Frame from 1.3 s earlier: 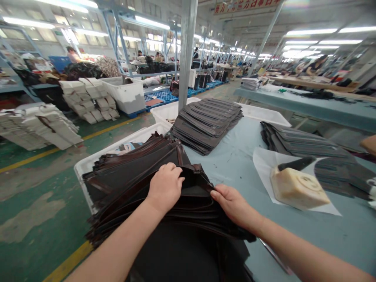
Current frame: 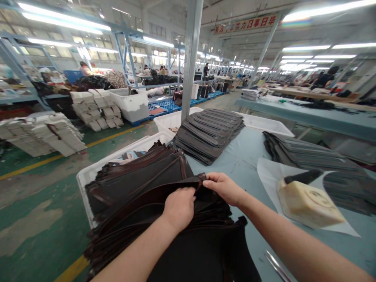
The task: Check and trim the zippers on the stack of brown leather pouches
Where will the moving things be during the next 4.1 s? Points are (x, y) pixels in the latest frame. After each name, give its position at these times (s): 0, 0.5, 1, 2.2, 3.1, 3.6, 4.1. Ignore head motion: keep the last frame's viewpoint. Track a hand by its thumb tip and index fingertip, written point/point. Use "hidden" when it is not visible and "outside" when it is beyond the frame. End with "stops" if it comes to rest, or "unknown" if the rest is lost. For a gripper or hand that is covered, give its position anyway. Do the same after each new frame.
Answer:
pink thread snips: (277, 267) (277, 267) (277, 267) (277, 267) (283, 268) (266, 253) (248, 231)
brown leather pouch: (150, 200) (152, 205) (153, 209) (155, 212) (156, 211) (154, 219) (162, 215)
left hand: (194, 198)/(196, 197) (200, 205)/(202, 191) (199, 203)/(202, 193) (217, 195)/(224, 196) (221, 193)/(223, 197) (226, 200)/(228, 207) (230, 205)/(232, 215)
right hand: (203, 185)/(201, 187) (207, 176)/(206, 192) (208, 196)/(204, 196) (216, 192)/(217, 195) (283, 271)/(286, 277) (242, 227)/(247, 241) (226, 212)/(228, 222)

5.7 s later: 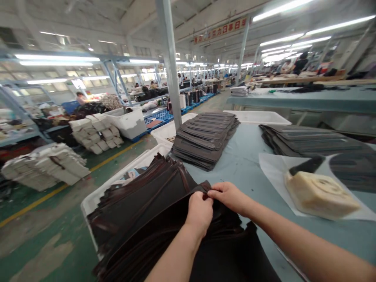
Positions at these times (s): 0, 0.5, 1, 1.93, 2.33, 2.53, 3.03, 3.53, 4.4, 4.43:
brown leather pouch: (157, 226) (169, 231) (176, 254) hidden hidden hidden hidden hidden hidden hidden
brown leather pouch: (147, 200) (147, 200) (147, 200) (138, 202) (143, 196) (143, 196) (143, 203) (157, 227) (152, 242) (152, 242)
left hand: (213, 195)/(215, 194) (162, 225)/(157, 222) outside (150, 209)/(148, 205) (152, 202)/(151, 204) (154, 204)/(151, 204) (170, 201)/(173, 195) (212, 215)/(218, 203) (225, 238)/(220, 216) (226, 239)/(221, 216)

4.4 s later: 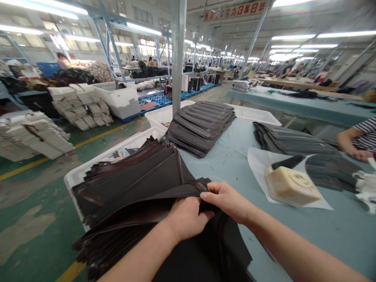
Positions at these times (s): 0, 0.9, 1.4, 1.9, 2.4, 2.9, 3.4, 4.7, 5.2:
pink thread snips: hidden (257, 231) (253, 246) (223, 249) (220, 236) (263, 241) hidden hidden hidden
brown leather pouch: (144, 211) (148, 214) (160, 220) (163, 220) (176, 215) (177, 204) (169, 189) (160, 212) (130, 216)
left hand: (214, 214)/(211, 195) (210, 198)/(219, 195) (220, 214)/(224, 225) (223, 229)/(229, 230) (222, 234)/(228, 231) (222, 205)/(227, 204) (210, 174)/(215, 180) (132, 234)/(141, 221) (59, 269)/(72, 263)
right hand: (199, 196)/(199, 200) (257, 232)/(260, 230) (243, 224)/(247, 239) (214, 232)/(211, 232) (216, 221)/(216, 229) (259, 229)/(262, 242) (243, 205)/(239, 197) (204, 182)/(207, 190) unknown

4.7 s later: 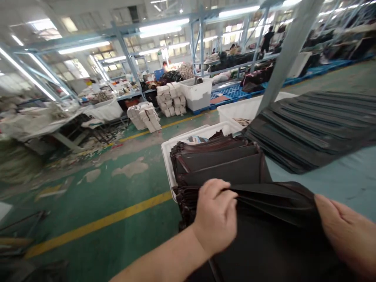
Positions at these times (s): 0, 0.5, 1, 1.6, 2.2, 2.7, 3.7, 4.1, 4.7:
brown leather pouch: (253, 200) (226, 185) (227, 183) hidden hidden hidden hidden hidden hidden
brown leather pouch: (226, 171) (226, 171) (226, 171) (219, 159) (279, 197) hidden hidden hidden hidden
brown leather pouch: hidden hidden hidden hidden (221, 157) (215, 155) (232, 158) (236, 159) (231, 158)
left hand: (232, 201)/(239, 196) (173, 192)/(177, 193) (167, 186)/(173, 185) (198, 171)/(198, 169) (261, 205)/(253, 208) (248, 154)/(249, 150) (287, 182)/(287, 169) (291, 190)/(296, 173) (266, 153)/(266, 160)

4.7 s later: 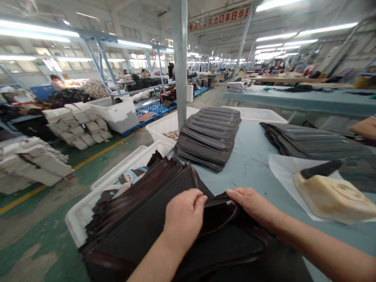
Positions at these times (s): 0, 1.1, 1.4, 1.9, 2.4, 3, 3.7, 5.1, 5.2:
brown leather pouch: hidden (158, 202) (161, 207) (158, 214) (159, 211) (166, 211) (168, 218) hidden hidden
left hand: (203, 198)/(205, 202) (201, 206)/(199, 180) (211, 198)/(213, 190) (209, 205)/(215, 208) (211, 203)/(212, 194) (221, 213)/(221, 202) (221, 222)/(229, 207) (180, 181)/(177, 181) (182, 181)/(181, 180)
right hand: (225, 192)/(233, 207) (208, 186)/(201, 187) (212, 196)/(209, 198) (213, 201)/(213, 203) (218, 199)/(221, 200) (223, 191)/(228, 200) (230, 205)/(235, 210) (196, 172)/(194, 170) (197, 172)/(195, 170)

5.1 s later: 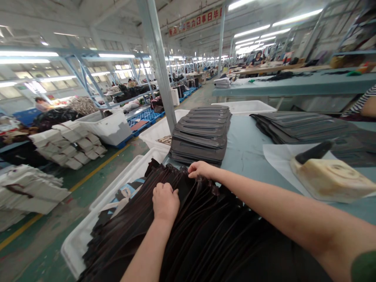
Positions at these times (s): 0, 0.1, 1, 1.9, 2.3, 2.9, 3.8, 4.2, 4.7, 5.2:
pink thread snips: outside outside outside outside outside (357, 278) outside outside outside hidden
brown leather pouch: (147, 215) (148, 216) (154, 228) (166, 233) (171, 233) (180, 239) (190, 258) (194, 259) (192, 249) (168, 234)
left hand: (176, 191)/(173, 191) (177, 190)/(177, 189) (207, 212)/(211, 204) (226, 226)/(230, 215) (226, 207)/(236, 207) (246, 228)/(248, 220) (272, 263)/(275, 281) (274, 268)/outside (266, 247)/(263, 236) (234, 207)/(234, 204)
right hand: (191, 178)/(190, 176) (192, 178)/(190, 176) (210, 203)/(219, 206) (229, 214)/(235, 218) (269, 192)/(268, 196) (348, 279)/outside (261, 271)/outside (268, 273)/outside (360, 253)/(362, 272) (272, 208)/(264, 201)

